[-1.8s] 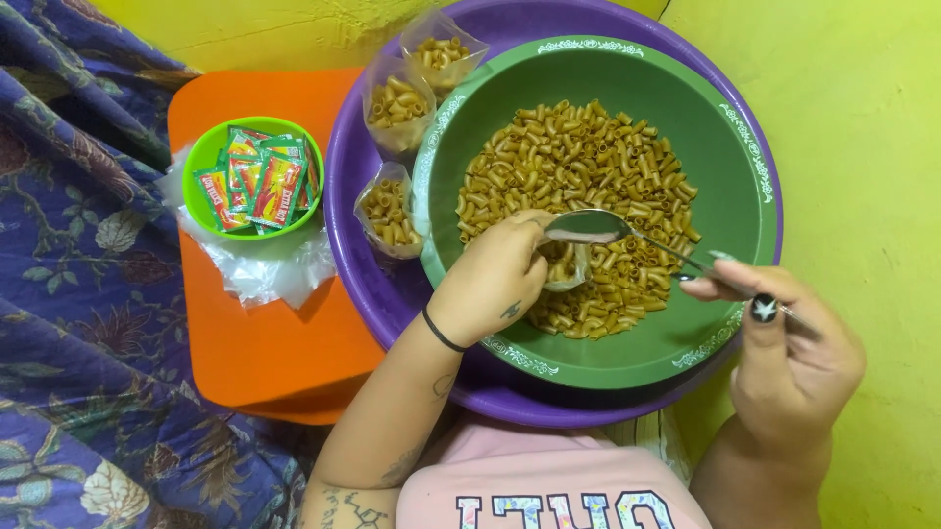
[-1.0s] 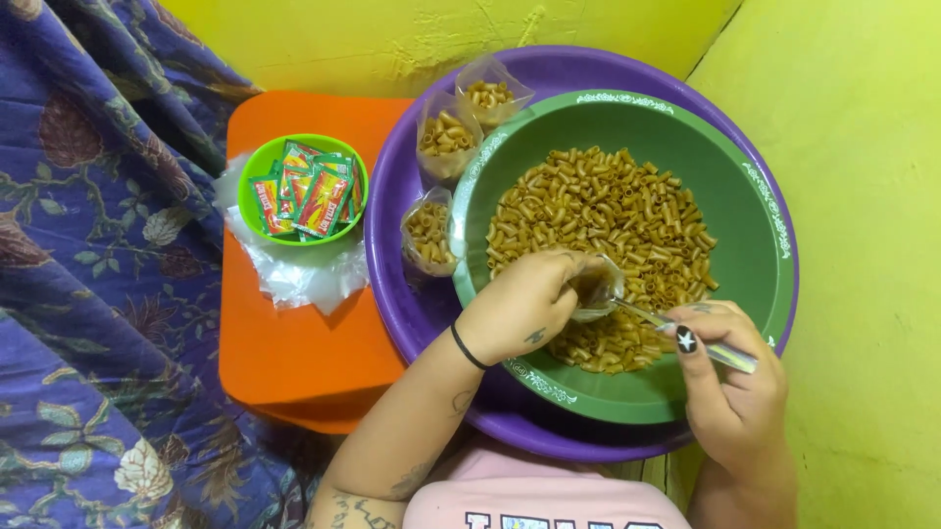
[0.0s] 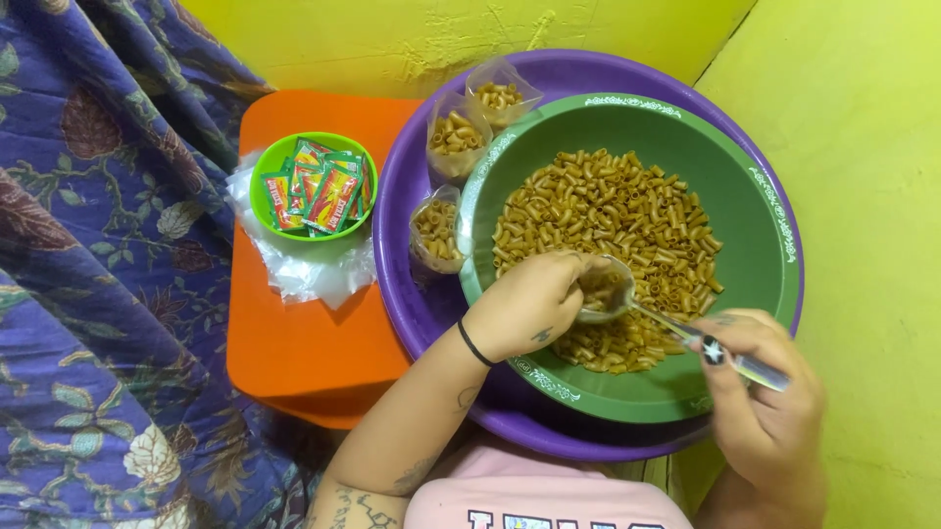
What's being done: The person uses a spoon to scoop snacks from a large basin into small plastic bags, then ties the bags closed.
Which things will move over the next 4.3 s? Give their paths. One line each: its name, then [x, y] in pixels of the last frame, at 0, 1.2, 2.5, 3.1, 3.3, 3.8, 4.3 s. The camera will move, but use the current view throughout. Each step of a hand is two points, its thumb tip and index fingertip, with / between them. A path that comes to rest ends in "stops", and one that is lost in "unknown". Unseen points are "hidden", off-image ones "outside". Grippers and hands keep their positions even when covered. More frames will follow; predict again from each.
metal spoon: [688, 334] [659, 329] [754, 314] [684, 266] [689, 257] [728, 287] [679, 328]
left hand: [569, 287]/[605, 264] [574, 296]/[617, 265] [569, 290]/[605, 276] [574, 291]/[624, 276] [572, 293]/[610, 279] [567, 288]/[601, 266] [569, 287]/[600, 265]
right hand: [710, 352]/[693, 344] [673, 350]/[663, 337] [809, 342]/[794, 341] [718, 261]/[701, 262] [732, 249]/[706, 253] [785, 331]/[761, 301] [685, 349]/[679, 351]

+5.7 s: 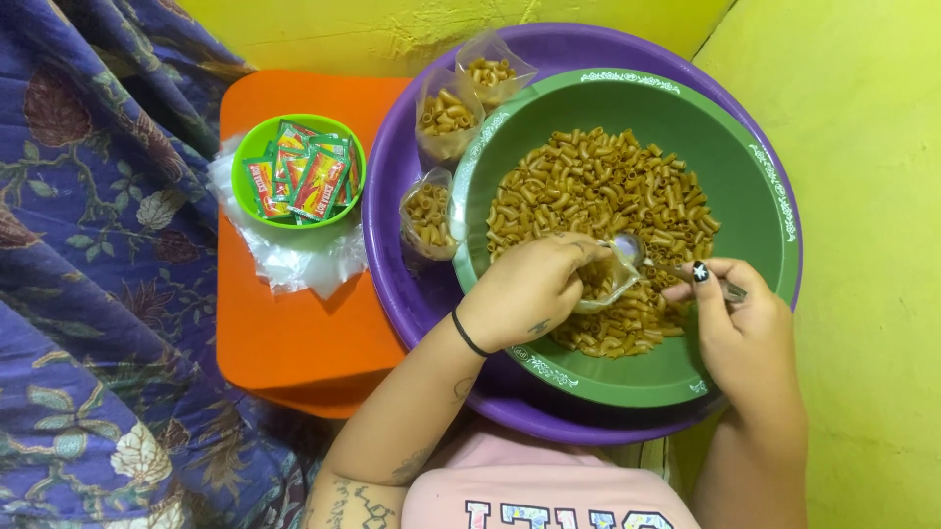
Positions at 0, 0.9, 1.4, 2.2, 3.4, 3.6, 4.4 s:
metal spoon: [678, 272] [683, 313] [671, 313] [661, 304] [666, 311] [683, 302] [684, 314]
right hand: [701, 272]/[686, 275] [699, 336]/[678, 315] [686, 335]/[681, 318] [679, 313]/[679, 306] [679, 319]/[681, 314] [693, 311]/[702, 307] [700, 330]/[707, 323]

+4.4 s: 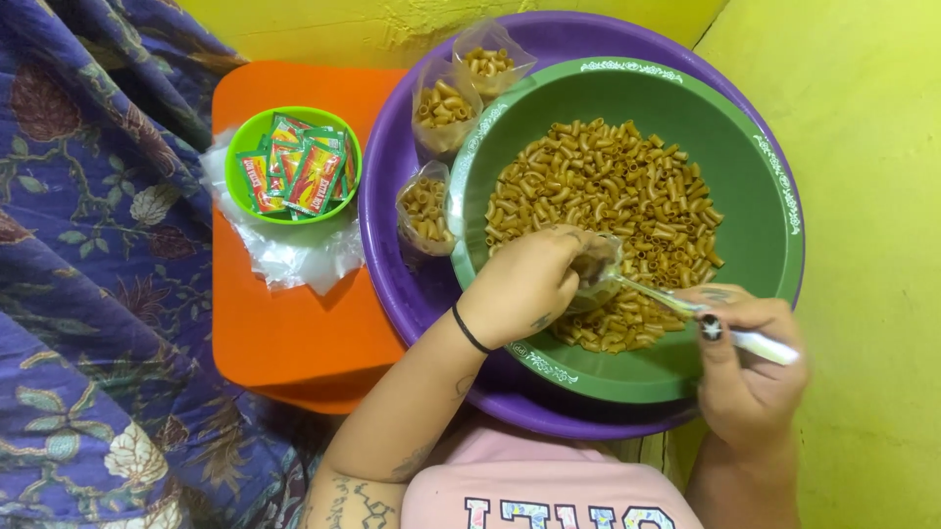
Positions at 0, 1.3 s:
metal spoon: [687, 309] [653, 270]
left hand: [564, 272]/[598, 251] [566, 266]/[605, 228]
right hand: [703, 325]/[710, 318] [657, 281]/[654, 273]

